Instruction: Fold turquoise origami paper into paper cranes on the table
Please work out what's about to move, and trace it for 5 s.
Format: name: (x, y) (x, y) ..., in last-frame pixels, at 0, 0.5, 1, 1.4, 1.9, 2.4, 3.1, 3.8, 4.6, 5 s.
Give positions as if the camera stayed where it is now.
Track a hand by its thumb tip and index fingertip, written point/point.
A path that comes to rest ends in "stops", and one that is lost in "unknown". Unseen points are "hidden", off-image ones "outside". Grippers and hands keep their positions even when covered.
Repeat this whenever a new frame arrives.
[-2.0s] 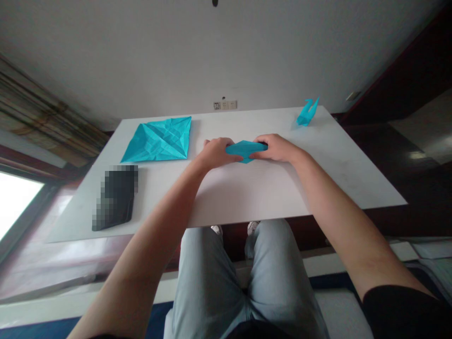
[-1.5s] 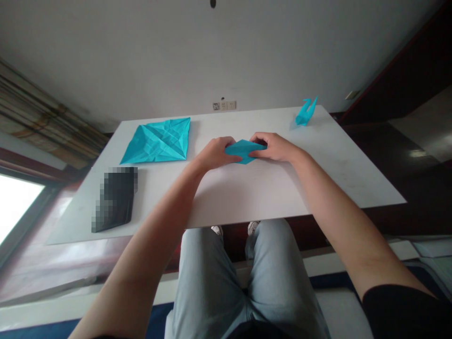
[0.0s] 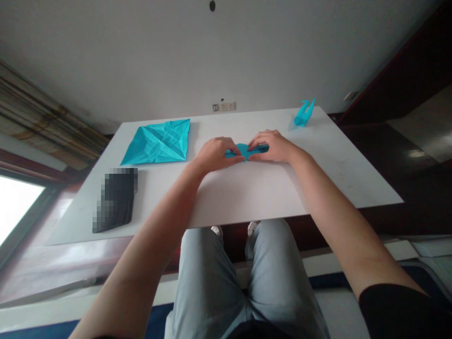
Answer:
left hand: (242, 159)/(239, 157) (240, 156)/(239, 157) (239, 153)/(239, 149) (236, 148)/(239, 147) (236, 149)/(243, 145) (240, 150)/(239, 151) (241, 150)/(239, 146) (238, 153)/(240, 150) (239, 158)/(240, 156) (241, 157)/(242, 152)

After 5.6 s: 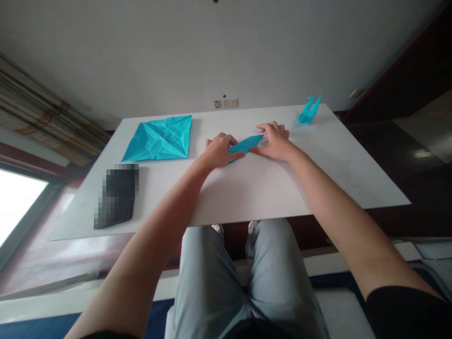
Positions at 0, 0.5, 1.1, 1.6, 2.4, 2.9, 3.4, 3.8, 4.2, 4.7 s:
turquoise origami crane: (246, 145) (246, 144) (250, 125) (249, 124) (247, 138) (246, 138) (246, 135) (252, 138) (252, 129) (258, 130)
left hand: (242, 155)/(236, 147) (241, 150)/(237, 148) (250, 131)/(236, 129) (249, 134)/(237, 123) (250, 138)/(244, 125) (250, 131)/(238, 135) (248, 141)/(244, 124) (250, 138)/(240, 134) (250, 134)/(238, 135) (253, 145)/(248, 142)
right hand: (249, 151)/(254, 129) (249, 145)/(260, 125) (246, 136)/(249, 137) (249, 132)/(256, 119) (247, 137)/(247, 123) (247, 133)/(250, 131) (249, 132)/(252, 136) (249, 133)/(253, 125) (246, 142)/(251, 133) (245, 139)/(253, 133)

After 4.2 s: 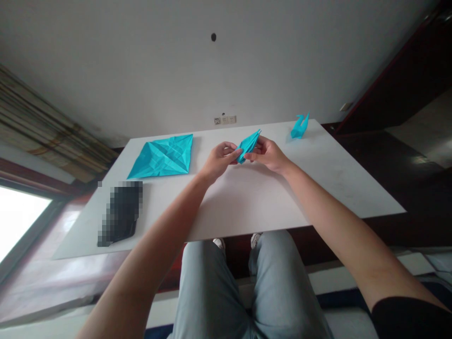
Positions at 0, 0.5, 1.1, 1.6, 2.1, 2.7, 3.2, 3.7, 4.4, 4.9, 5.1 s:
turquoise origami crane: (248, 146) (253, 146) (244, 142) (241, 141) (241, 139) (243, 146) (245, 144) (243, 144) (244, 151) stops
left hand: (246, 150)/(235, 151) (250, 160)/(245, 156) (246, 153)/(237, 154) (244, 148)/(236, 152) (246, 153)/(235, 145) (247, 153)/(240, 152) (243, 145)/(241, 149) (249, 153)/(247, 152) (242, 148)/(241, 147) (246, 154)/(232, 144) (246, 152)/(236, 143)
right hand: (242, 157)/(247, 148) (242, 155)/(249, 148) (243, 153)/(250, 142) (243, 150)/(250, 146) (243, 152)/(250, 138) (244, 152)/(251, 141) (247, 152)/(247, 148) (242, 151)/(247, 143) (246, 146)/(247, 150) (244, 149)/(248, 141) (251, 142)/(252, 132)

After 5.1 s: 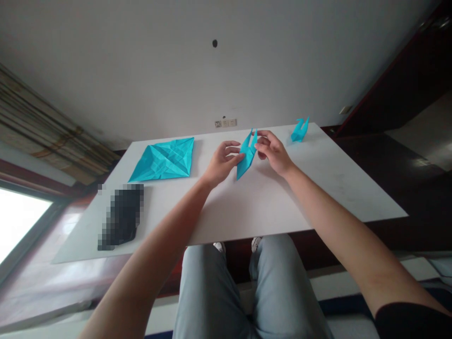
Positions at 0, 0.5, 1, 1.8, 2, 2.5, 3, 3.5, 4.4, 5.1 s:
turquoise origami crane: (246, 156) (249, 159) (246, 157) (245, 157) (244, 156) (245, 155) (273, 142) (279, 144) stops
creased turquoise paper sheet: (165, 160) (165, 160) (165, 160) (165, 160) (165, 160) (165, 160) (165, 160) (162, 160) (230, 207) (245, 235)
left hand: (247, 155)/(237, 146) (250, 159)/(244, 151) (246, 156)/(239, 148) (245, 157)/(239, 149) (244, 156)/(238, 147) (246, 152)/(238, 148) (236, 150)/(231, 149) (210, 155)/(199, 142) (223, 214)/(226, 208) (204, 212)/(197, 182)
right hand: (252, 146)/(253, 136) (257, 149)/(262, 140) (256, 139)/(263, 141) (252, 142)/(256, 146) (252, 142)/(253, 145) (245, 152)/(251, 150) (275, 135)/(281, 137) (288, 133)/(298, 120) (257, 192)/(243, 191) (265, 191)/(261, 180)

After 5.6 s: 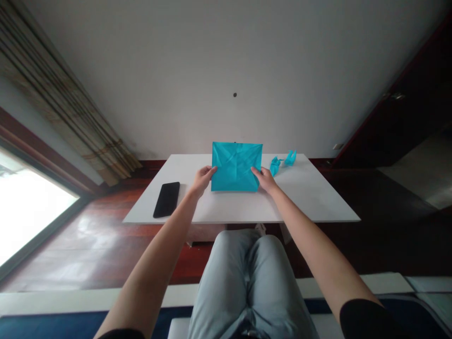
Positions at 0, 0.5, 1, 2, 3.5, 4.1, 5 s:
creased turquoise paper sheet: (237, 167) (233, 159) (232, 153) (234, 168) (231, 178) (232, 178) (233, 162)
left hand: (219, 166)/(214, 173) (217, 160)/(213, 167) (215, 156)/(211, 164) (215, 159)/(208, 157) (235, 181)/(236, 172) (237, 183)/(230, 169) (237, 167)/(239, 170)
right hand: (250, 167)/(255, 174) (247, 161)/(251, 166) (250, 159)/(256, 154) (249, 159)/(254, 160) (239, 180)/(235, 174) (252, 193)/(251, 182) (230, 173)/(235, 173)

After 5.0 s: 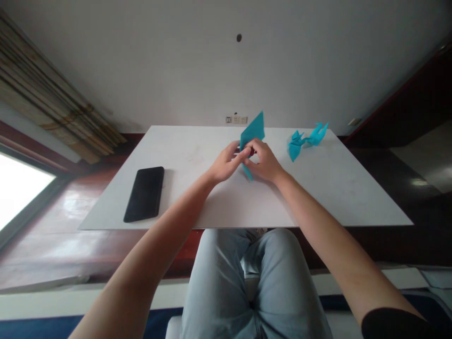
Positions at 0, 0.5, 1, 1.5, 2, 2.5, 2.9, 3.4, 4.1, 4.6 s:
creased turquoise paper sheet: (250, 139) (244, 153) (238, 165) (239, 164) (243, 163) (243, 164) (243, 164) (246, 152) (238, 155) (245, 150)
left hand: (249, 147)/(250, 150) (238, 149)/(237, 151) (232, 158)/(233, 148) (242, 169)/(238, 156) (243, 169)/(239, 158) (241, 172)/(241, 158) (234, 170)/(242, 157) (236, 152)/(245, 139) (236, 136)/(242, 135) (238, 139)/(240, 140)
right hand: (238, 155)/(243, 154) (251, 144)/(260, 130) (243, 154)/(242, 161) (245, 169)/(244, 157) (262, 154)/(263, 142) (254, 160)/(255, 153) (250, 166)/(253, 154) (247, 156)/(258, 132) (249, 160)/(242, 146) (252, 151)/(250, 148)

